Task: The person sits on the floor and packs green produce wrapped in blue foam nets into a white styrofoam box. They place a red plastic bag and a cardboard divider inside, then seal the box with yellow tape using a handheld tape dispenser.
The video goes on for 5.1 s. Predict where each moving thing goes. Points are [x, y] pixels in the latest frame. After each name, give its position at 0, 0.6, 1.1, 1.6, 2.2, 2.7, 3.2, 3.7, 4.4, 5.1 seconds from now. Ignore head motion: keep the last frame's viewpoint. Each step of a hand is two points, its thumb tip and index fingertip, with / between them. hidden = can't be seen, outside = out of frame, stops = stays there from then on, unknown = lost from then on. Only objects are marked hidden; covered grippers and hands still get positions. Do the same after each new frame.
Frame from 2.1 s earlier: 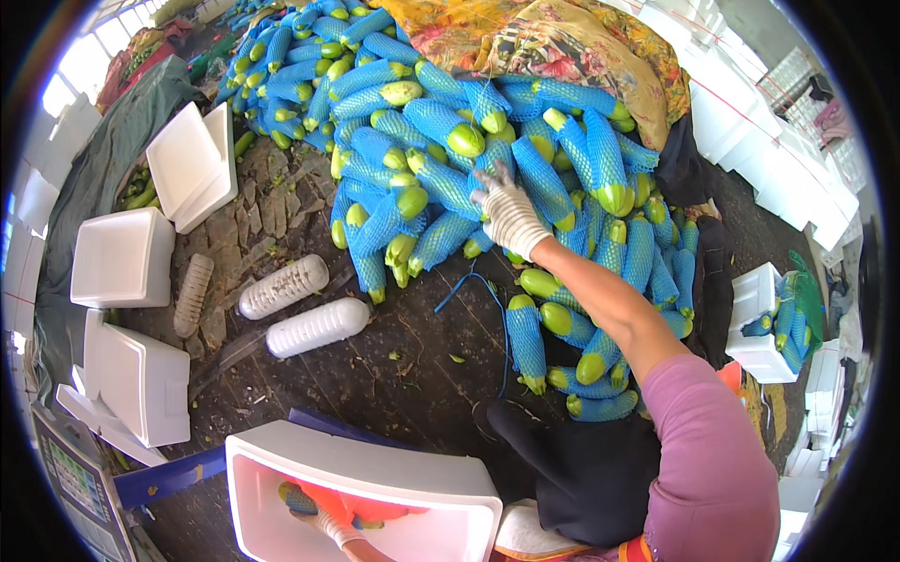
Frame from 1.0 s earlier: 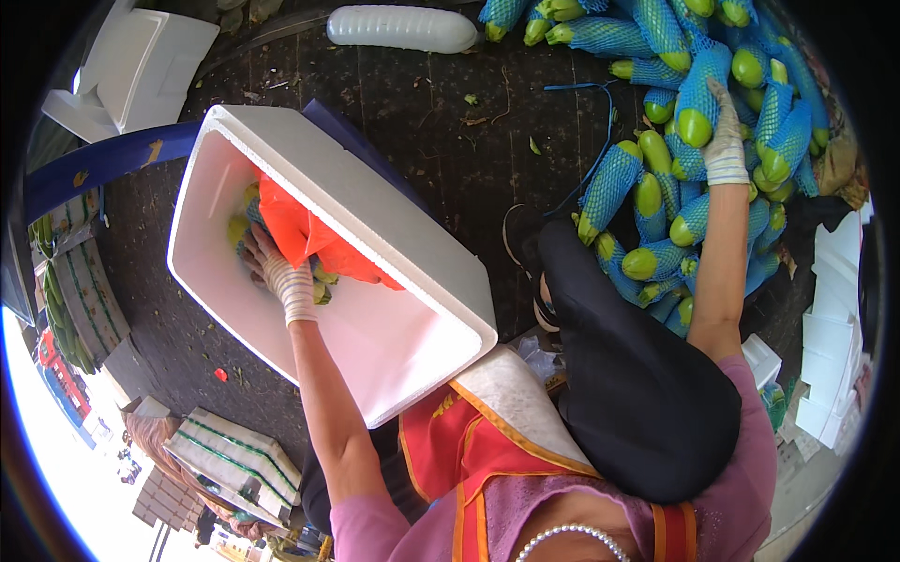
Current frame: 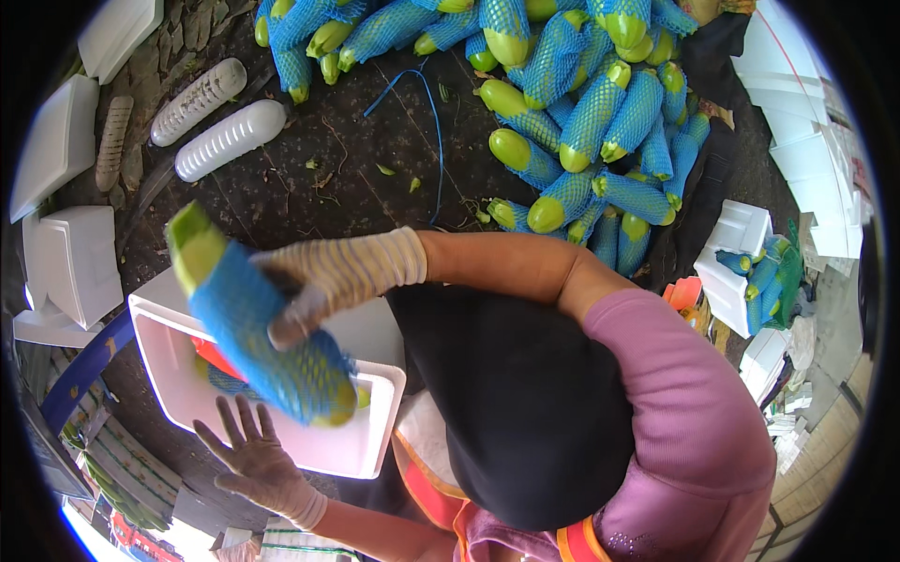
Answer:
green gourd in blue net: [263, 320] [325, 399] stops
green gourd in blue net: [525, 157] [463, 155] [280, 387] [316, 376] [295, 363] stops
green gourd in blue net: hidden hidden [558, 53] [530, 89] [235, 438] [203, 340] stops
green gourd in blue net: hidden hidden hidden hidden outside [475, 45] [220, 432] [221, 362] [215, 355] [215, 355]
green gourd in blue net: hidden hidden hidden hidden hidden hidden outside [267, 98] [229, 368] [210, 380]
green gourd in blue net: hidden hidden hidden hidden hidden hidden hidden hidden [388, 9] [216, 410]
left hand: [225, 475]/[207, 421] [285, 387]/[263, 392] [282, 385]/[263, 379] [270, 339]/[253, 331] [203, 459]/[214, 379] [197, 372]/[189, 361] [203, 420]/[190, 406] [198, 377]/[187, 366] [221, 360]/[198, 382] [241, 369]/[216, 368]
right hand: [288, 280]/[260, 238] [447, 183]/[456, 133] [533, 80]/[585, 58] [521, 94]/[529, 84] [489, 24]/outside [491, 73]/[469, 56] [434, 11]/outside [381, 169]/[326, 119] [405, 29]/[404, 19] [209, 383]/[205, 402]

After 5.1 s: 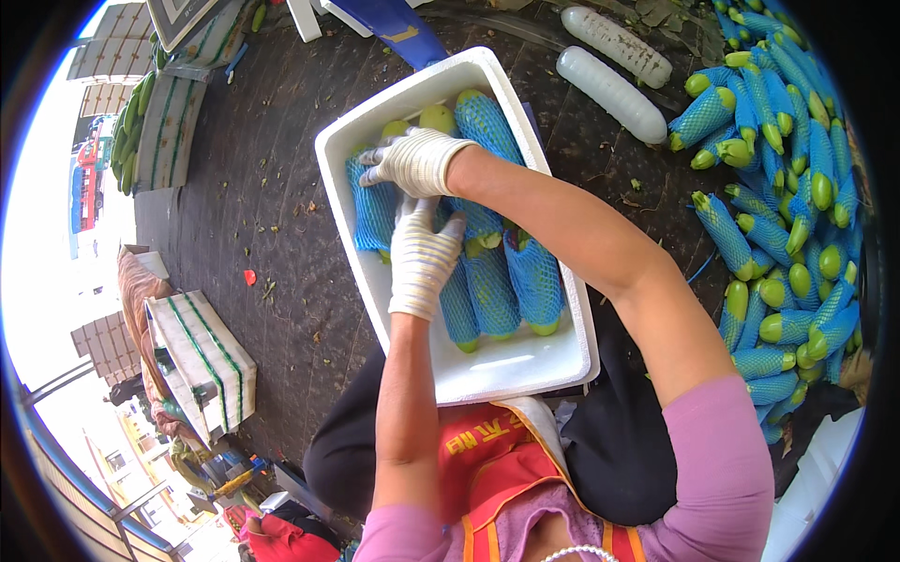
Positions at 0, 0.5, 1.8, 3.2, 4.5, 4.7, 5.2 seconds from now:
green gourd in blue net: [726, 235] [712, 218] [435, 305] [412, 298] stops
green gourd in blue net: hidden hidden [709, 132] [452, 299] stops
green gourd in blue net: hidden hidden hidden [690, 380] [615, 170] [576, 173] [521, 319]
left hand: [450, 213]/[425, 183] [455, 180]/[409, 145] [442, 294]/[381, 251] [474, 310]/[430, 257] [491, 327]/[453, 270] [487, 318]/[451, 266] [386, 209]/[363, 174]
right hand: [402, 183]/[369, 186] [715, 245]/[732, 216] [715, 150]/[699, 116] [654, 357]/[669, 346] [602, 176]/[617, 163] [607, 181]/[614, 128] [469, 276]/[458, 237]

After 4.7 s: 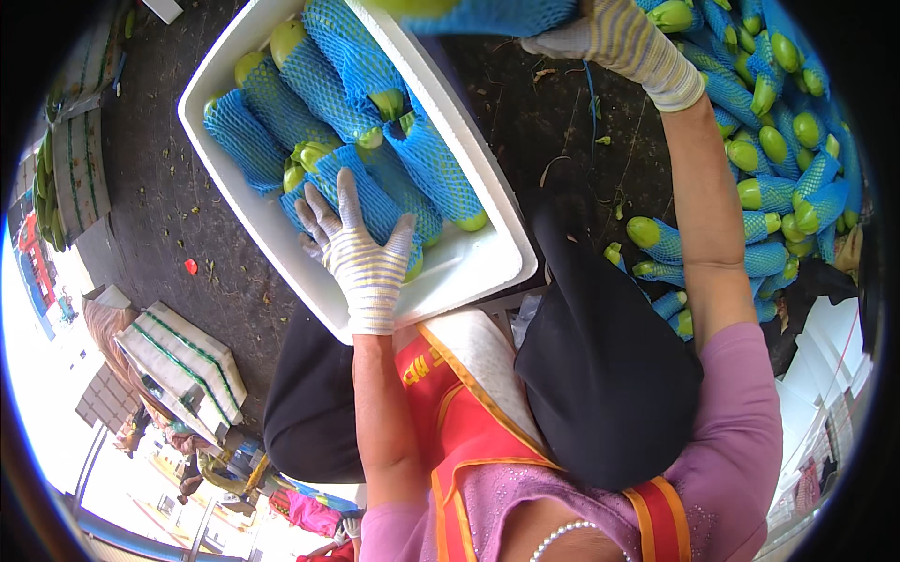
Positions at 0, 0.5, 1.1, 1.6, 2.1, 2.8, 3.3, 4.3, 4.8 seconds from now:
green gourd in blue net: [464, 11] [430, 211] hidden hidden hidden [423, 214] stops
green gourd in blue net: hidden hidden hidden [759, 214] [272, 233] [289, 307] [279, 78] hidden hidden
green gourd in blue net: hidden hidden hidden [830, 229] [837, 233] [709, 245] [328, 44] hidden hidden
green gourd in blue net: hidden hidden hidden hidden hidden hidden hidden [613, 36] [612, 193]
left hand: [410, 219]/[351, 168] [261, 128]/[230, 100] [372, 75]/[322, 55] [562, 112]/outside [133, 248]/[230, 97] [233, 321]/[280, 235] [307, 59]/[251, 61] [619, 102]/outside [587, 316]/[558, 141]
right hand: [515, 17]/outside [370, 174]/[349, 133] [595, 148]/[600, 111] [743, 185]/[765, 172] [821, 186]/[836, 222] [743, 262]/[678, 181] [347, 98]/[360, 14] [728, 37]/outside [617, 106]/[579, 74]

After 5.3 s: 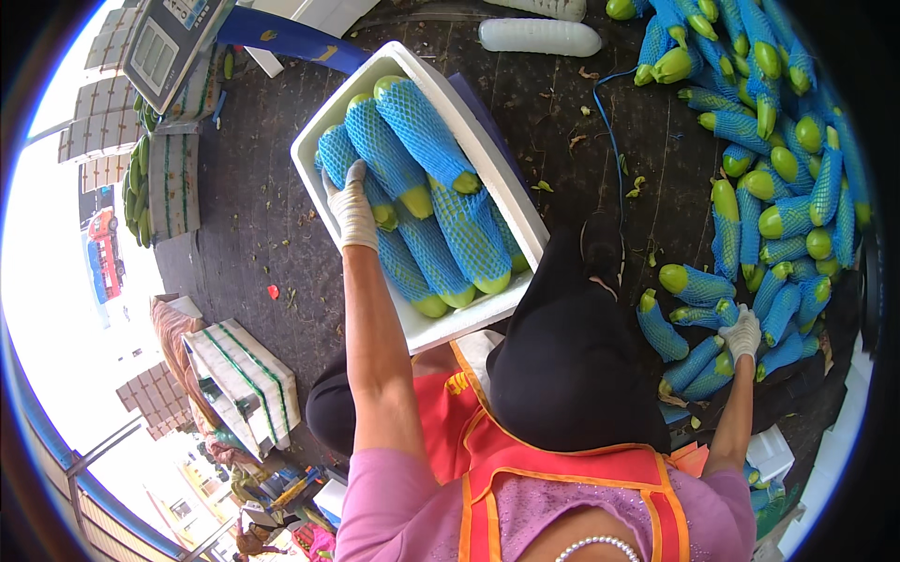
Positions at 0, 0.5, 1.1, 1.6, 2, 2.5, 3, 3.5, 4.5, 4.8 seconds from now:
brown cardboard divider: hidden hidden hidden hidden [674, 457] [674, 457] [674, 457] [667, 456] [805, 448] [477, 377]
black cloth: [776, 402] [776, 402] [776, 402] [776, 402] [776, 402] [757, 411] hidden hidden hidden hidden
green gourd in blue net: [717, 368] [563, 79] [345, 160] stops
green gourd in blue net: hidden hidden [665, 223] [659, 197] [661, 216] stops
left hand: [362, 161]/[326, 159] [374, 161]/[317, 158] [482, 185]/[412, 141] [429, 143]/[374, 114] [418, 160]/[389, 134] [279, 201]/[277, 171] [278, 230]/[276, 201] [205, 279]/[209, 246] [769, 438]/[785, 293] [354, 253]/[358, 221]
right hand: [726, 327]/[746, 302] [552, 113]/[545, 74] [655, 212]/[678, 188] [645, 222]/[671, 203] [654, 387]/[665, 374] [721, 393]/[717, 394] unknown

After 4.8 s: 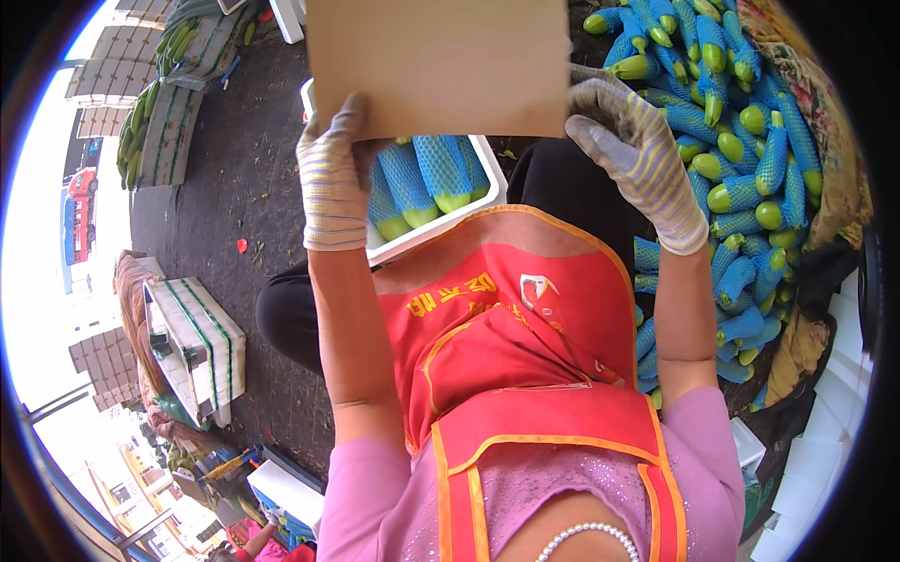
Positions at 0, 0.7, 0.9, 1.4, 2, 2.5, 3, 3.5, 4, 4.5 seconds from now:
brown cardboard divider: [439, 67] [390, 132] [390, 135] [399, 162] [396, 158] [410, 135] [408, 149] [388, 126] stops
green gourd in blue net: [609, 188] [609, 188] [612, 188] [612, 194] [429, 77] [366, 187] [356, 198] stops
green gourd in blue net: hidden hidden hidden hidden hidden hidden [640, 247] [670, 133] [393, 99] [376, 146]
green gourd in blue net: hidden hidden hidden hidden hidden hidden [619, 276] [619, 276] [656, 281] [673, 157]
left hand: [355, 97]/[360, 89] [371, 188]/[368, 187] [369, 195]/[365, 193] [330, 161]/[334, 157] [342, 151]/[346, 143] [343, 135]/[345, 135] [399, 111]/[394, 103] [498, 62]/[494, 57] [348, 124]/[356, 118] [409, 169]/[359, 140]
right hand: [568, 127]/[568, 105] [616, 249]/[615, 249] [615, 215]/[632, 202] [600, 202]/[634, 190] [432, 86]/[419, 79] [352, 182]/[378, 180] [651, 235]/[666, 222] [626, 142]/[664, 135] [595, 290]/[616, 268] [672, 152]/[685, 142]

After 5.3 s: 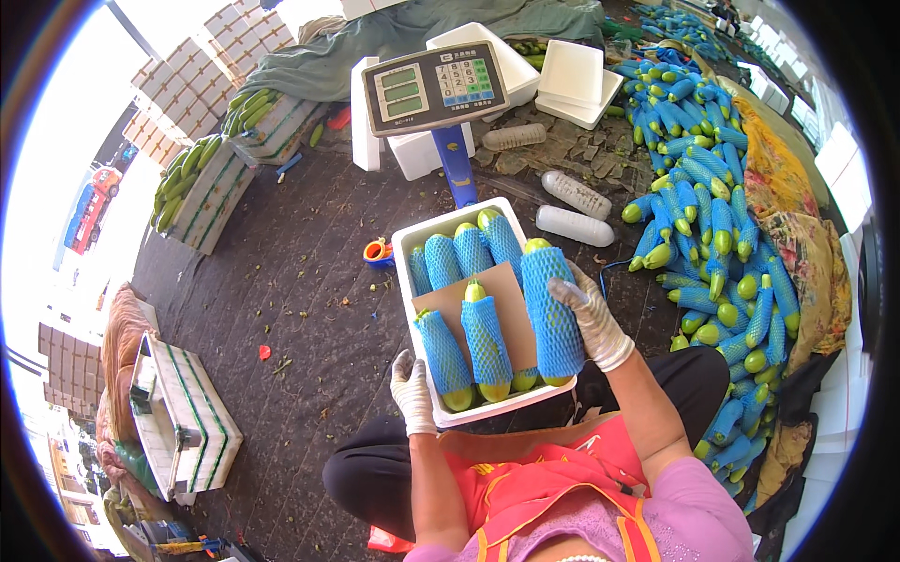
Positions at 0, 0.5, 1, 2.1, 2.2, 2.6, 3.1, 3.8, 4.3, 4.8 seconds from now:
green gourd in blue net: [551, 312] [522, 256] stops
left hand: [418, 361]/[406, 351] [415, 369]/[404, 359] [418, 238]/[396, 230] [393, 358]/[383, 360] [393, 355]/[379, 351] [399, 330]/[380, 312] [392, 343]/[385, 336] [308, 436]/[314, 427] [288, 534]/[297, 534] [256, 428]/[268, 432]
right hand: [553, 284]/[540, 264] [568, 299]/[577, 281] [555, 425]/[549, 430] [577, 226]/[582, 206] [555, 212]/[550, 192] [558, 290]/[540, 270] [530, 294]/[517, 273] [496, 480]/[498, 462] [551, 217]/[543, 205] [423, 46]/[427, 30]

